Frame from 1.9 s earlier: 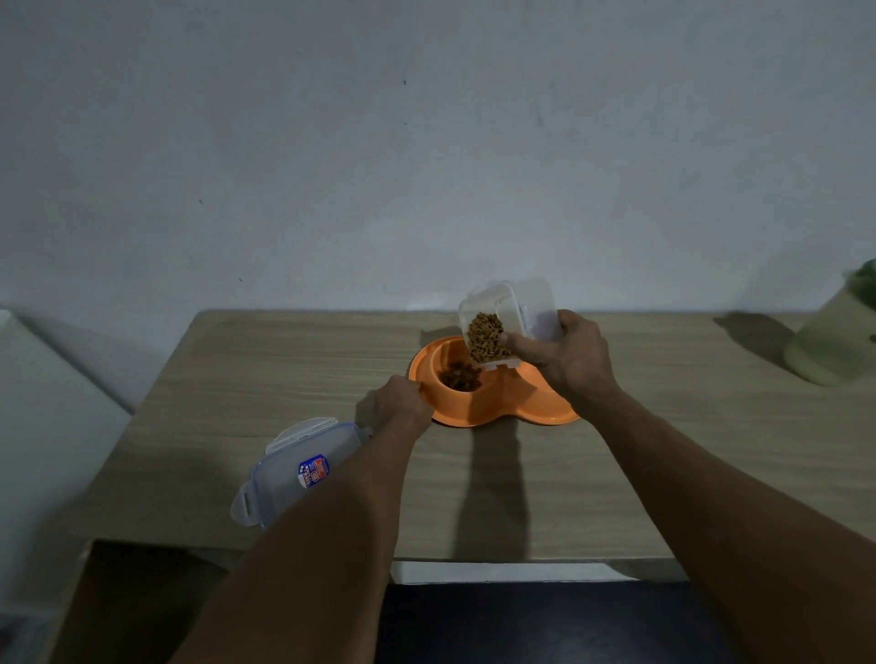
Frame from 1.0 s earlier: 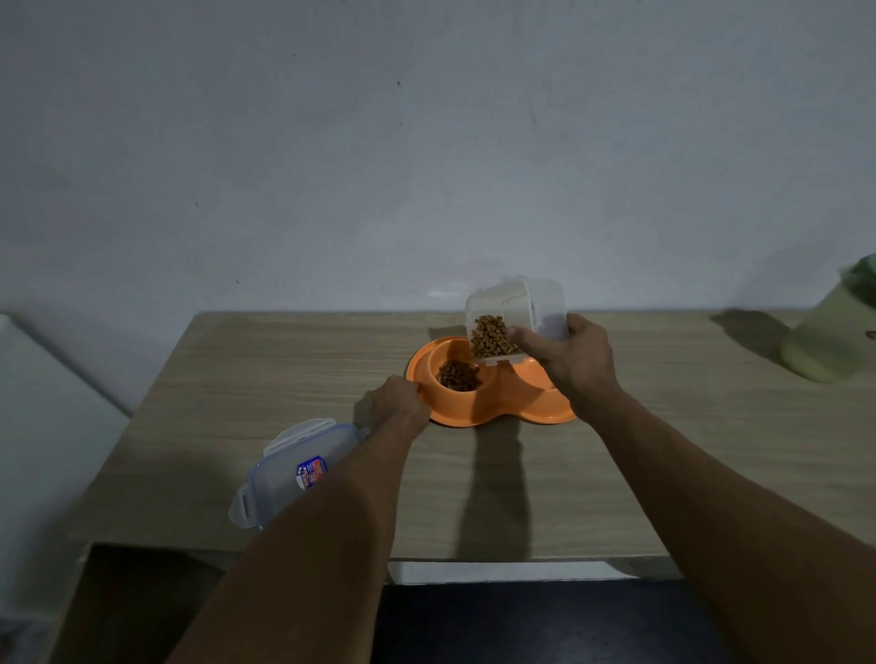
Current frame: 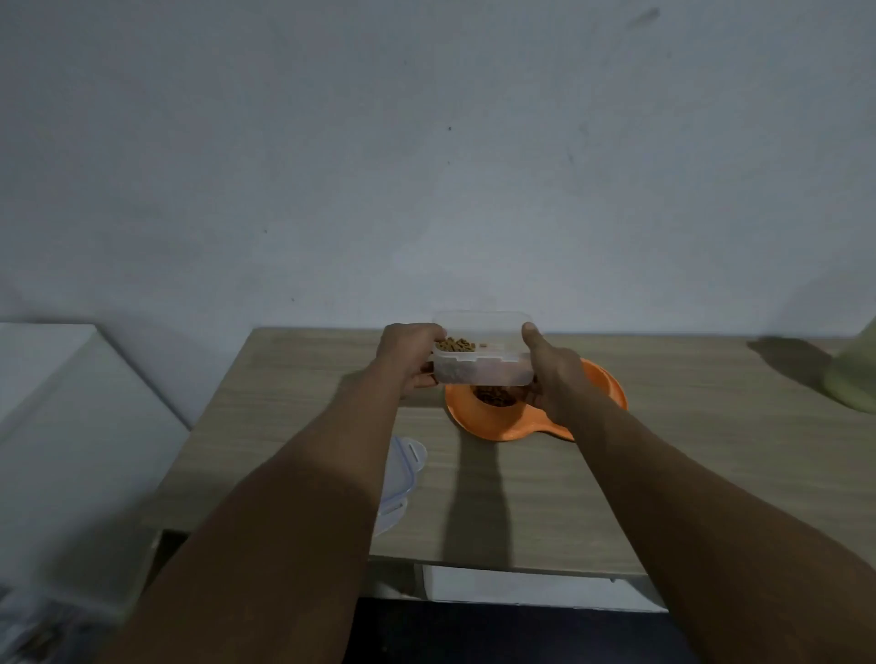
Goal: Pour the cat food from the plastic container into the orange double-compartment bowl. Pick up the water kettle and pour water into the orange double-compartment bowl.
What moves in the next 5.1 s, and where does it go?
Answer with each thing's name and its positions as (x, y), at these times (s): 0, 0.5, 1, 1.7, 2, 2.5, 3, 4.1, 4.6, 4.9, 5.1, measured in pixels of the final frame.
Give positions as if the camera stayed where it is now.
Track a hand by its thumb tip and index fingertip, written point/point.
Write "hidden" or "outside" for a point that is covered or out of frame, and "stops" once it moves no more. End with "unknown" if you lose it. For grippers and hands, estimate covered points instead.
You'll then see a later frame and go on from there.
clear plastic food container: (482, 352) (349, 363) (321, 385) (307, 383) stops
green-lidded water pitcher: (856, 372) (856, 372) (856, 372) (856, 372) (856, 372) (856, 372) outside (708, 336) (652, 354) (670, 368) (672, 375)
left hand: (446, 339)/(446, 340) (301, 359)/(305, 359) (268, 393)/(273, 387) (366, 297)/(368, 302) (560, 288)/(565, 299) (837, 315)/(858, 333) outside (733, 277)/(710, 297) (652, 311)/(634, 328) (647, 326)/(646, 346) (644, 335)/(646, 348)
right hand: (523, 321)/(521, 354) (390, 340)/(379, 359) (357, 367)/(355, 378) (506, 307)/(504, 336) (732, 316)/(725, 351) outside outside (820, 260)/(785, 301) (688, 283)/(694, 322) (674, 295)/(692, 333) (669, 300)/(695, 342)

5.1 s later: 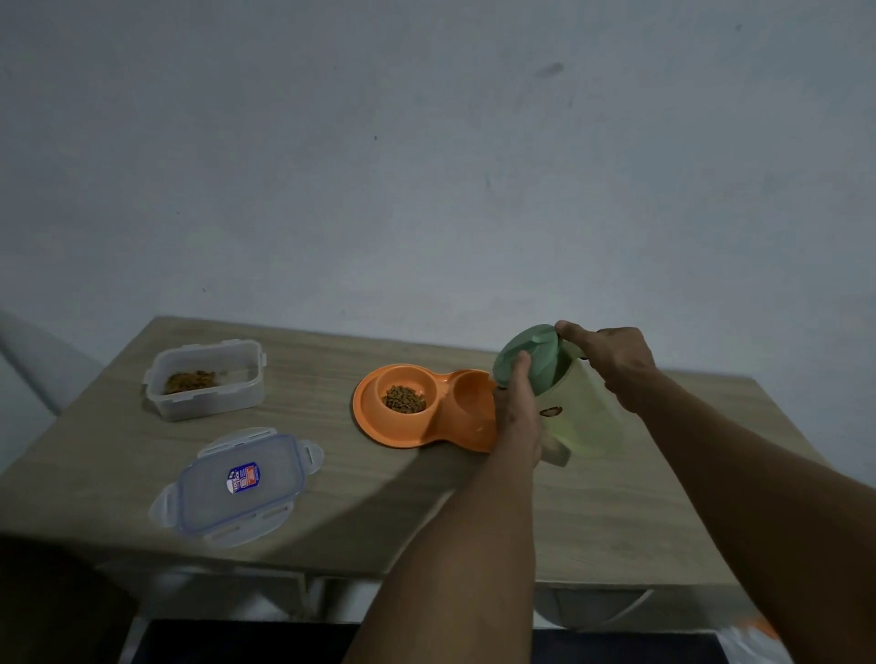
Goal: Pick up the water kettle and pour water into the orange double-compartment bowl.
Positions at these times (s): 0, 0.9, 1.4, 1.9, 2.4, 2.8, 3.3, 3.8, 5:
green-lidded water pitcher: (564, 392) (576, 384) (574, 378) (573, 375) (575, 370) (575, 370) (579, 369) (582, 371) (591, 373)
right hand: (558, 319)/(580, 360) (552, 318)/(592, 343) (543, 314)/(586, 338) (537, 312)/(582, 331) (539, 308)/(586, 326) (540, 307)/(586, 327) (543, 307)/(589, 327) (545, 308)/(593, 327) (557, 306)/(605, 330)

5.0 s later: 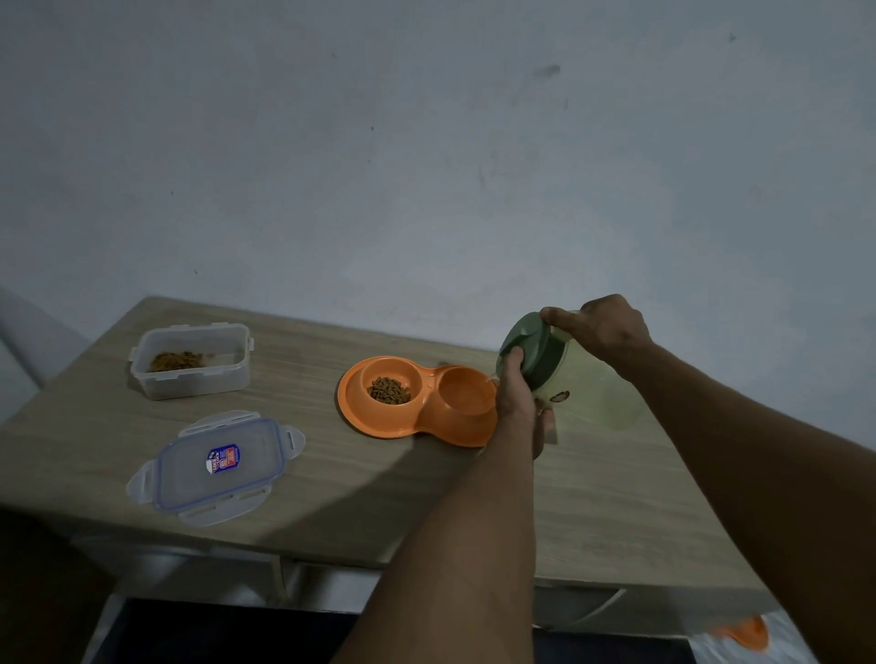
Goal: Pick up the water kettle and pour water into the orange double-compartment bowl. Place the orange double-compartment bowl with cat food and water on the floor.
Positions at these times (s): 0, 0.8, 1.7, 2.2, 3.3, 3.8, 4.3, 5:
green-lidded water pitcher: (572, 372) (649, 377) (696, 386) stops
orange double pet bowl: (427, 400) (427, 400) (427, 400) (427, 400) (427, 400) (426, 399) (431, 396) (554, 431)
left hand: (519, 346)/(540, 361) (668, 327)/(637, 337) (728, 354)/(688, 355) (726, 352)/(677, 351) (409, 359)/(391, 356) (370, 381)/(353, 392) (377, 378)/(360, 388) (499, 400)/(468, 405)
right hand: (541, 305)/(587, 331) (712, 336)/(696, 359) (755, 359)/(745, 371) (765, 356)/(754, 374) (501, 381)/(515, 382) (485, 394)/(511, 402) (493, 393)/(508, 408) (632, 441)/(650, 462)

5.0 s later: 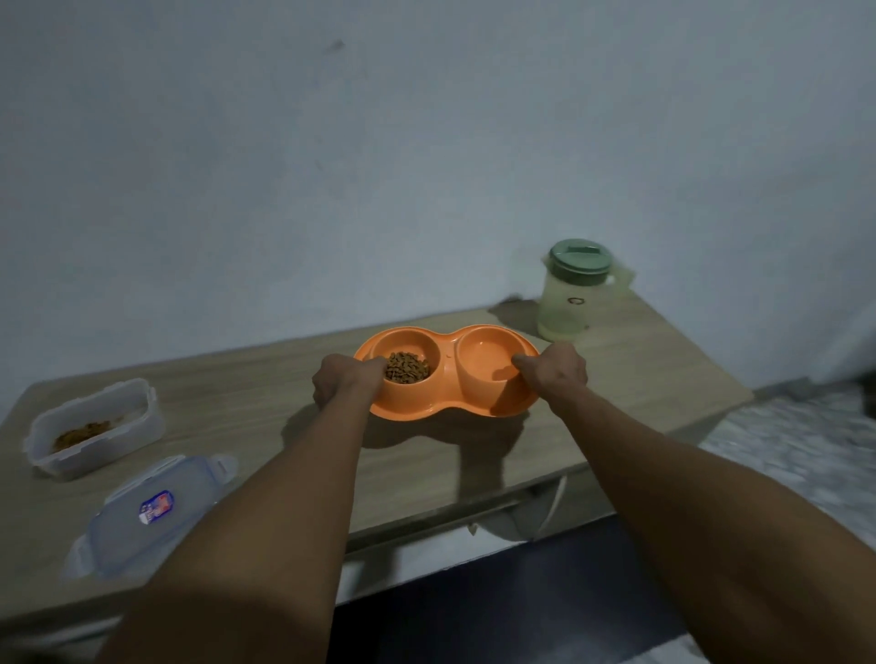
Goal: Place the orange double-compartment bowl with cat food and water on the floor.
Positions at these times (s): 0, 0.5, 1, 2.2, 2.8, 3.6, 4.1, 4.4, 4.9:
orange double pet bowl: (448, 370) (727, 451) outside outside (827, 445) (725, 506) (719, 516) stops
left hand: (387, 360)/(364, 375) (647, 425)/(605, 433) outside/(855, 461) outside (792, 445)/(789, 452) (698, 507)/(696, 511) (693, 517)/(691, 523) (691, 518)/(689, 524) (696, 516)/(675, 518)
right hand: (514, 355)/(535, 366) (809, 438)/(842, 464) outside outside (860, 444)/(863, 447) (749, 503)/(754, 503) (742, 514)/(747, 515) (740, 516)/(745, 515) (747, 510)/(754, 510)

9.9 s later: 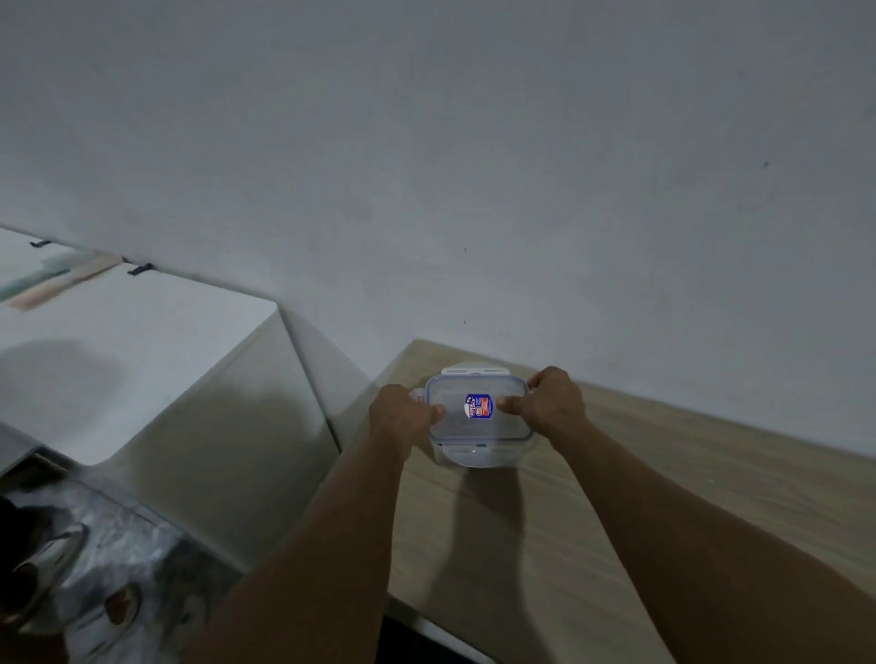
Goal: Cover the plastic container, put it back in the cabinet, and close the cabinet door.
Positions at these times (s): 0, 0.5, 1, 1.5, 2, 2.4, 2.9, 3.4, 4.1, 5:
left hand: (443, 407)/(420, 407) (447, 408)/(418, 408) (453, 413)/(416, 412) (456, 416)/(420, 415) (454, 419)/(421, 417) (457, 423)/(420, 423) (449, 414)/(412, 408) (451, 422)/(433, 405) (449, 421)/(441, 379) (460, 427)/(449, 424)
right hand: (495, 399)/(528, 390) (495, 403)/(529, 396) (500, 408)/(535, 401) (497, 409)/(534, 399) (496, 414)/(535, 406) (498, 414)/(533, 409) (504, 411)/(543, 408) (503, 412)/(530, 392) (492, 456)/(530, 395) (479, 433)/(523, 399)

